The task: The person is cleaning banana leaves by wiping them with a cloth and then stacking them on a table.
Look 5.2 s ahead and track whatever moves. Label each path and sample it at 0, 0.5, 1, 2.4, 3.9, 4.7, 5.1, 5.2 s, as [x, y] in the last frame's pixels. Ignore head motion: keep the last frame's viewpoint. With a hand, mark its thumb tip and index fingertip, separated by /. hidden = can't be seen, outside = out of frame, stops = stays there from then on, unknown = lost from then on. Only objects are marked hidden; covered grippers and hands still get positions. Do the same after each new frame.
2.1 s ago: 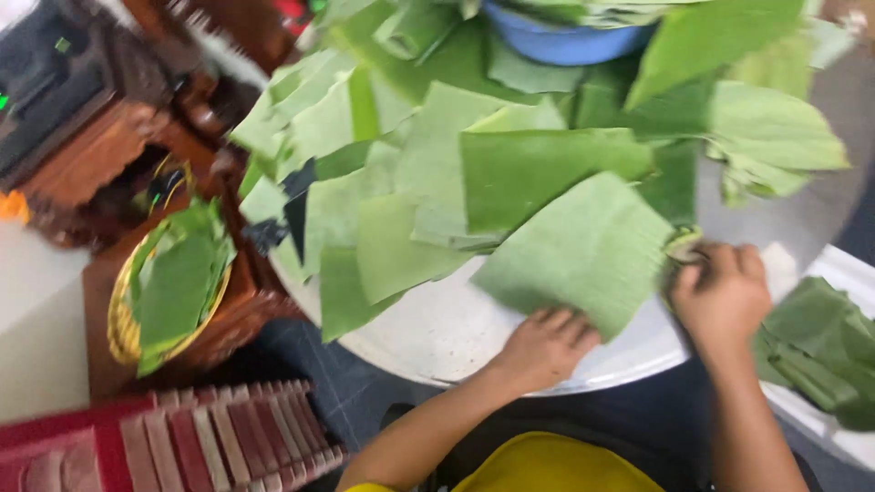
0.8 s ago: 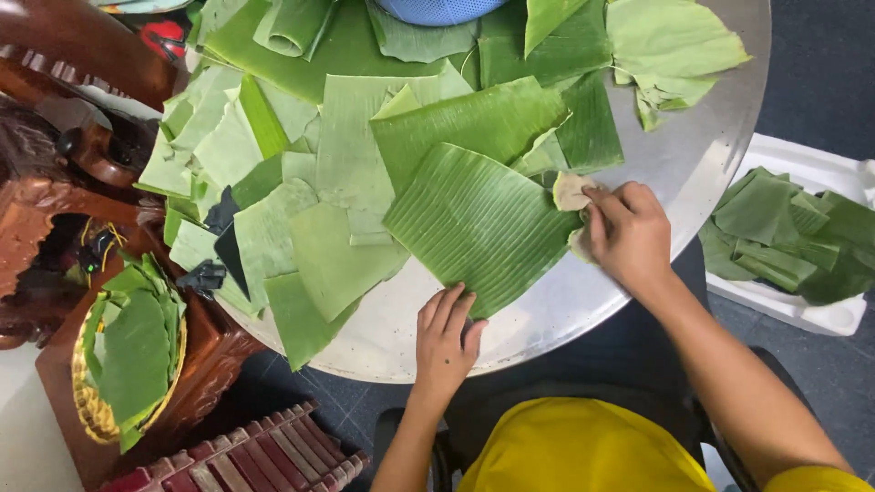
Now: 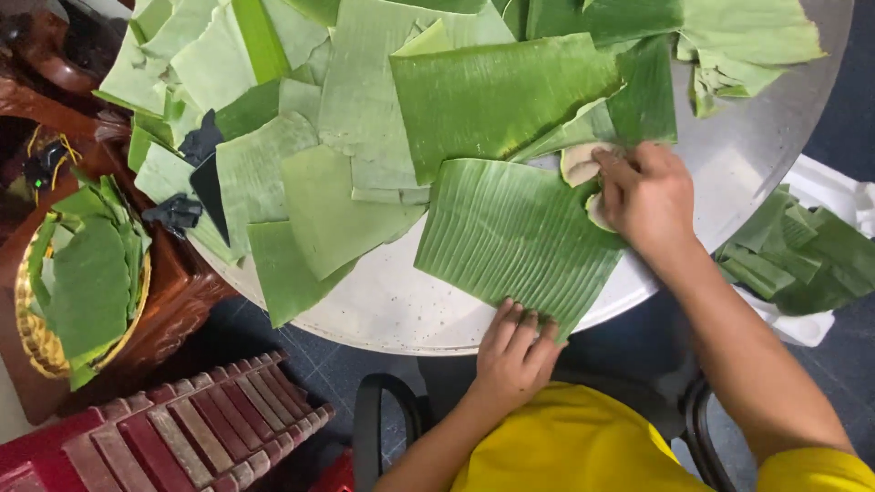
beige wiping cloth: [587, 174] [533, 182] [440, 292] [618, 221] stops
ribbed banana leaf piece: [520, 243] [547, 263] [560, 248] [802, 258] [770, 237] stops
large rectangular banana leaf piece: [499, 100] [499, 100] [499, 100] [521, 104] [412, 236] [407, 246] stops
small torn banana leaf piece: hidden hidden hidden hidden [533, 208] [521, 224] [631, 252] [690, 198]
left hand: [561, 340]/[553, 325] [544, 354]/[554, 343] [544, 354]/[552, 346] [462, 84]/[470, 33] [489, 175]/[486, 156] [496, 165]/[495, 164] [475, 166]/[465, 152] [500, 172]/[486, 151]
right hand: [597, 168]/[587, 177] [537, 201]/[538, 220] [458, 285]/[441, 290] outside [506, 181]/[507, 166] [518, 184]/[522, 188] [675, 212]/[671, 212] [740, 152]/[753, 145]

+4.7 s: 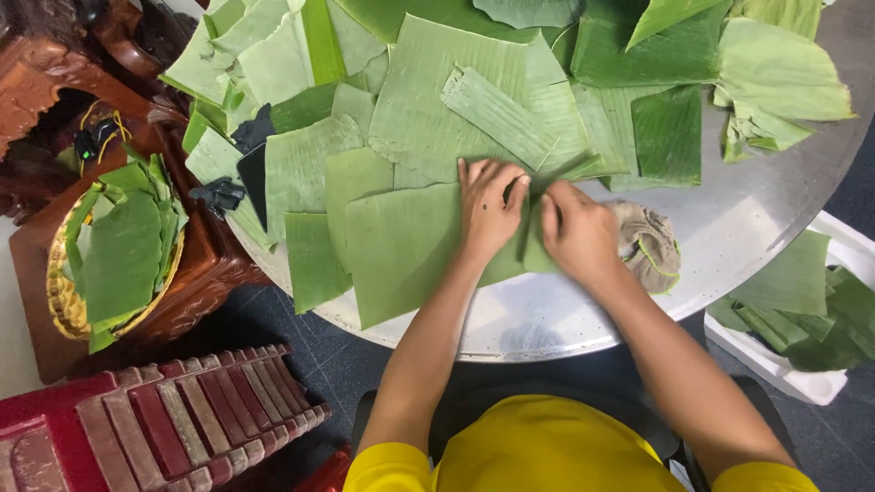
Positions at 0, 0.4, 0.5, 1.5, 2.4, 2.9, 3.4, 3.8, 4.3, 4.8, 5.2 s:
beige wiping cloth: [648, 246] [648, 246] [648, 246] [519, 238] [462, 278] [485, 284] [572, 220] [513, 230] [521, 234] [485, 279] [489, 282]
large rectangular banana leaf piece: [431, 246] [428, 247] [428, 249] [454, 259] [487, 241] [551, 252] [542, 264] [563, 289] [568, 298] [578, 279] [565, 269]
small torn banana leaf piece: [541, 239] [646, 277] [709, 231] [748, 209] stops
left hand: [525, 179]/[524, 179] [505, 179]/[497, 165] [528, 187]/[516, 166] [519, 335]/[517, 315] [516, 346]/[518, 333] [505, 333]/[502, 314] [493, 321]/[502, 305] [514, 339]/[519, 329] [516, 338]/[520, 336] [472, 289]/[474, 269] [447, 276]/[451, 240]
right hand: [544, 199]/[547, 204] [693, 242]/[689, 242] [760, 191]/[773, 185] [519, 235]/[519, 232] [475, 282]/[459, 275] [496, 295]/[486, 290] [480, 299]/[462, 286] [509, 250]/[496, 242] [519, 218]/[495, 226] [494, 292]/[487, 285] [503, 299]/[487, 287]

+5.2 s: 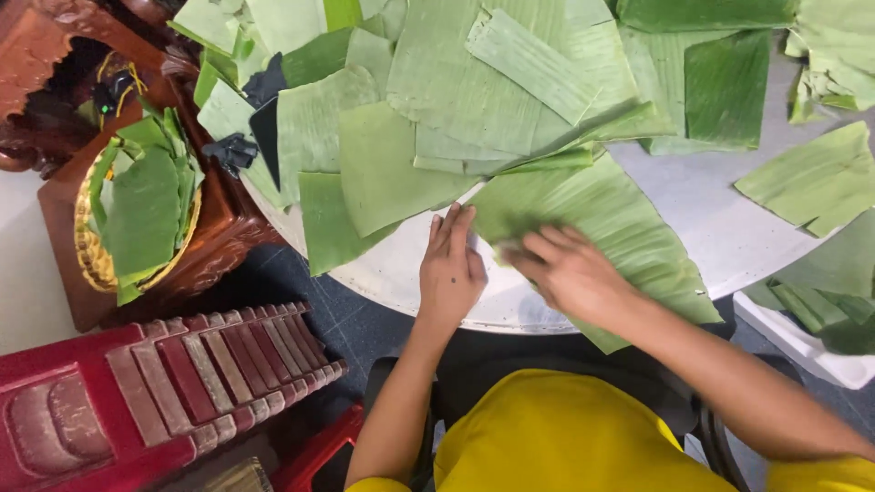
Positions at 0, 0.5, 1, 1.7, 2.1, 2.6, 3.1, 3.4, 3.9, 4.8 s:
beige wiping cloth: [510, 254] [684, 358] outside [626, 201] [587, 226] [581, 220] [506, 209] [491, 209] [449, 212] [698, 198]
large rectangular banana leaf piece: [595, 243] [590, 245] [591, 193] [546, 209] [534, 207] [556, 256] [570, 261] [568, 258] [578, 259] [551, 241]
left hand: [465, 245]/[471, 208] [552, 326]/[588, 284] [460, 188]/[470, 185] [597, 334]/[583, 307] [583, 318]/[580, 313] [564, 348]/[577, 335] [558, 348]/[570, 334] [567, 349]/[574, 333] [560, 349]/[570, 334] [538, 310]/[545, 304]
right hand: [523, 271]/[507, 258] [711, 351]/[684, 336] outside [632, 203]/[619, 183] [592, 227]/[588, 212] [594, 194]/[588, 208] [513, 204]/[533, 214] [511, 190]/[480, 183] [450, 201]/[448, 212] [636, 241]/[638, 165]

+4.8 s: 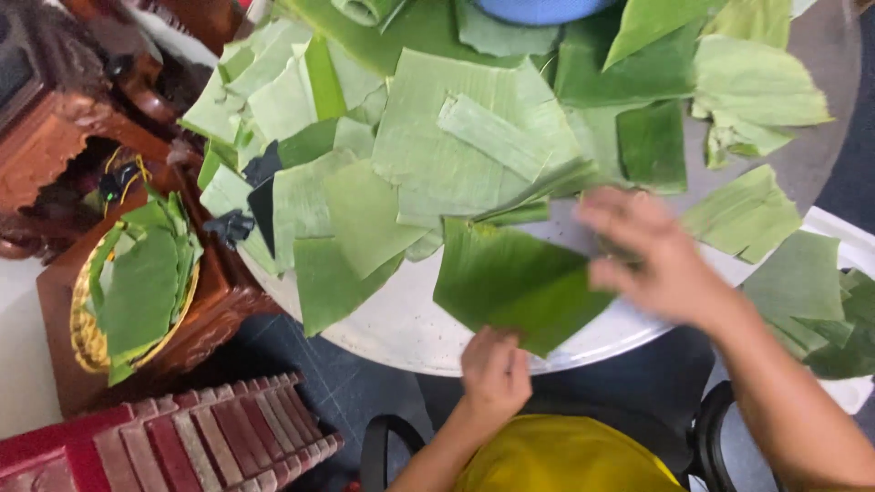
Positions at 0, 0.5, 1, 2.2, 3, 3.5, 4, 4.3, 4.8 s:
beige wiping cloth: [615, 246] [615, 246] [615, 246] [606, 224] [621, 227] [511, 329] [492, 338] [535, 214] [543, 195]
large rectangular banana leaf piece: [522, 283] [675, 300] [843, 319] [770, 316] stops
square ribbed banana leaf piece: hidden hidden [358, 203] [465, 316] [524, 293] [540, 257] [543, 268] [532, 285] [528, 279]
left hand: [513, 344]/[519, 338] [423, 267]/[421, 256] [379, 161]/[346, 137] [432, 393]/[451, 369] [514, 376]/[525, 359] [541, 378]/[536, 358] [537, 382]/[527, 374] [538, 372]/[536, 364] [505, 360]/[510, 370]

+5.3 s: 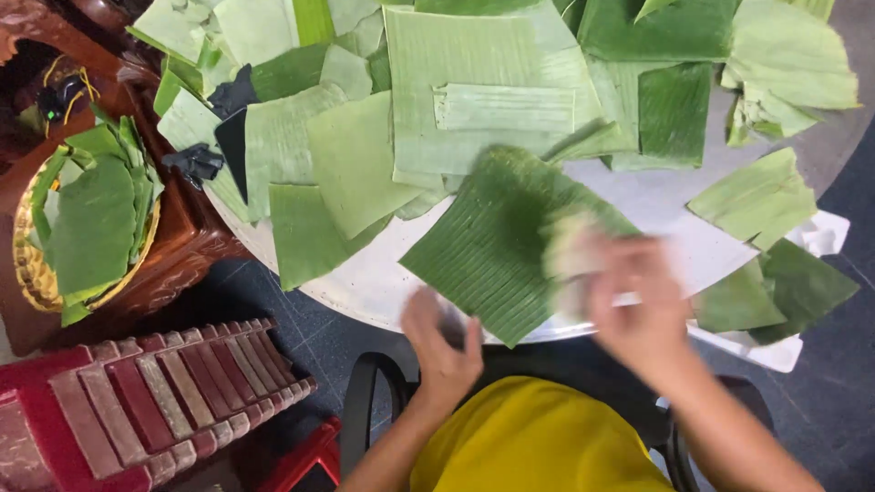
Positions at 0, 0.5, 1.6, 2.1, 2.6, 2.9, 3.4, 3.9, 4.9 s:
beige wiping cloth: [571, 260] [580, 212] [470, 269] [516, 210] [502, 238] [636, 197] [712, 186] stops
square ribbed banana leaf piece: [506, 243] [503, 245] [557, 258] [548, 268] [548, 265] [539, 264] [583, 217] [816, 246] [735, 267]
white foam tray: [766, 291] [766, 291] [766, 291] [766, 291] [766, 291] [766, 291] [766, 291] [766, 291] [730, 251]
left hand: [478, 318]/[433, 292] [523, 347]/[506, 328] [511, 349]/[496, 318] [507, 347]/[495, 320] [511, 352]/[495, 326] [502, 339]/[496, 318] [490, 243]/[486, 270] [590, 291]/[577, 257] [598, 281]/[596, 247]
right hand: [613, 269]/[599, 250] [559, 237]/[557, 228] [491, 263]/[489, 252] [488, 258]/[500, 262] [543, 251]/[531, 256] [652, 216]/[645, 201] [690, 270]/[707, 207] outside [634, 301]/[654, 285]

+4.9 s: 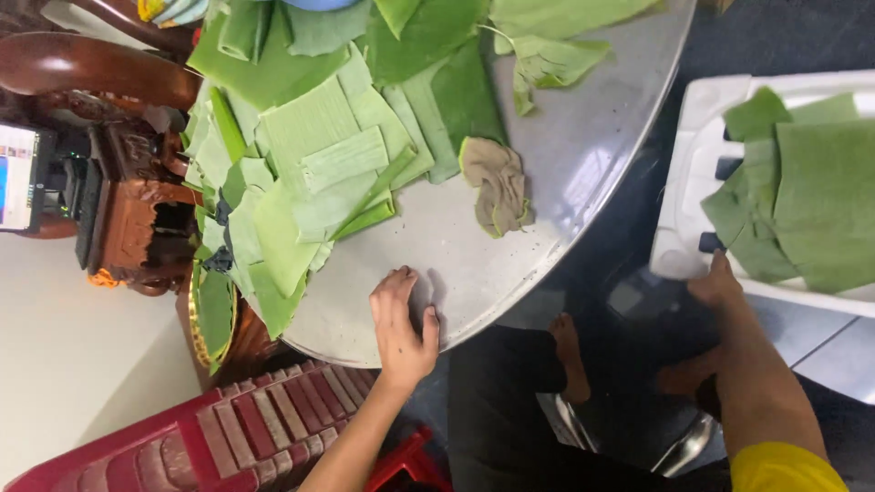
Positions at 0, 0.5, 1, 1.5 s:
white foam tray: [779, 191] [725, 261] [594, 336] [522, 403]
right hand: [680, 279]/[715, 251] [636, 332]/[652, 306] [580, 447]/[552, 429] [647, 381]/[634, 362]

